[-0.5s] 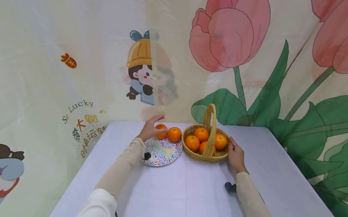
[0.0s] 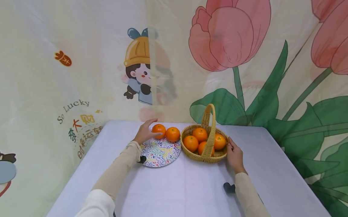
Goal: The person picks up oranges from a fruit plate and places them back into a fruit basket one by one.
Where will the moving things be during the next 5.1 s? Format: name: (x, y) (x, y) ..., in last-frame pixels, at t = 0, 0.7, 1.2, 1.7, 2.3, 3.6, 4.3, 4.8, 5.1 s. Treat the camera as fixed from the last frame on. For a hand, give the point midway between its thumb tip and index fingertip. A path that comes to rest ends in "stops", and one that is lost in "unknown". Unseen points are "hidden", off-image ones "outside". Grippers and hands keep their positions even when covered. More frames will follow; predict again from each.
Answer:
orange: (159, 131) (159, 131) (160, 131) (160, 130) (158, 130) (180, 126) (204, 124) (211, 124) (213, 125)
left hand: (159, 127) (161, 128) (161, 129) (161, 128) (159, 128) (182, 124) (205, 122) (211, 123) (213, 124)

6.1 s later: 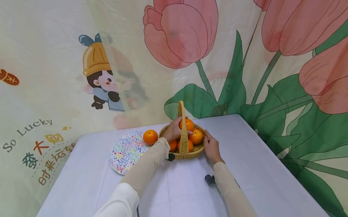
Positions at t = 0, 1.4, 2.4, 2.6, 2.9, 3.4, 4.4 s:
left hand: (189, 125) (184, 123) (184, 127) (184, 129) (185, 128) (184, 127) (147, 129)

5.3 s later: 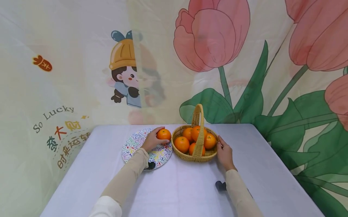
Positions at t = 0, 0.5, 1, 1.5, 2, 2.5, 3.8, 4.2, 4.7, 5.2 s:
orange: (164, 136) (163, 136) (162, 134) (162, 130) (170, 128) (178, 129) (182, 130) stops
left hand: (165, 134) (165, 133) (163, 132) (163, 128) (171, 126) (179, 126) (184, 128) stops

